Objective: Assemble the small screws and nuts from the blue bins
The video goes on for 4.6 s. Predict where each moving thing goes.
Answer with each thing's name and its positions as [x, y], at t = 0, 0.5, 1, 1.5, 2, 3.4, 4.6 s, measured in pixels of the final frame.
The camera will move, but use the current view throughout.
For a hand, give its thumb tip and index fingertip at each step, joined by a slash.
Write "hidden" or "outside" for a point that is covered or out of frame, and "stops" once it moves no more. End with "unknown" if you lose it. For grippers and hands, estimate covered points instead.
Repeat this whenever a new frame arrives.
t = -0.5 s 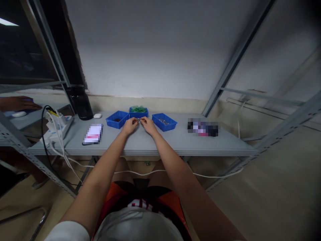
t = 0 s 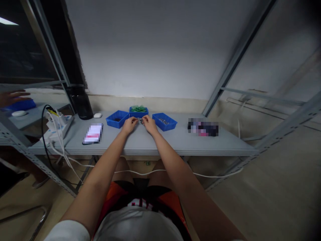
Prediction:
right hand: [143, 118]/[141, 119] [140, 123]/[139, 124] [140, 123]/[139, 124] [143, 117]/[142, 118] [141, 121]/[140, 122] [146, 119]/[146, 114] [142, 123]/[139, 121]

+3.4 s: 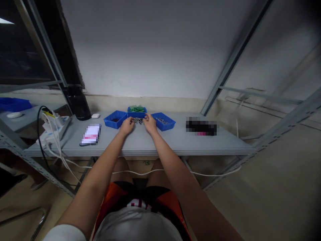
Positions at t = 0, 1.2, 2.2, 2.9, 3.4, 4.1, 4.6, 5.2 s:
right hand: [144, 119]/[145, 114] [140, 123]/[138, 121] [140, 123]/[137, 123] [139, 120]/[137, 120] [139, 120]/[138, 122] stops

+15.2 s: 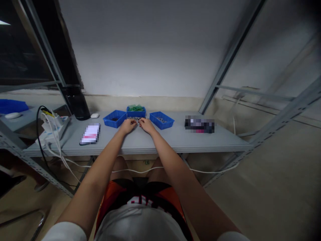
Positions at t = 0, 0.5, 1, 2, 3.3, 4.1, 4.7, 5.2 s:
right hand: [139, 121]/[139, 124] [140, 121]/[138, 124] [139, 121]/[138, 124] [139, 121]/[138, 124] [141, 115]/[139, 116] [150, 111]/[151, 108] [141, 122]/[138, 120] [139, 123]/[137, 121]

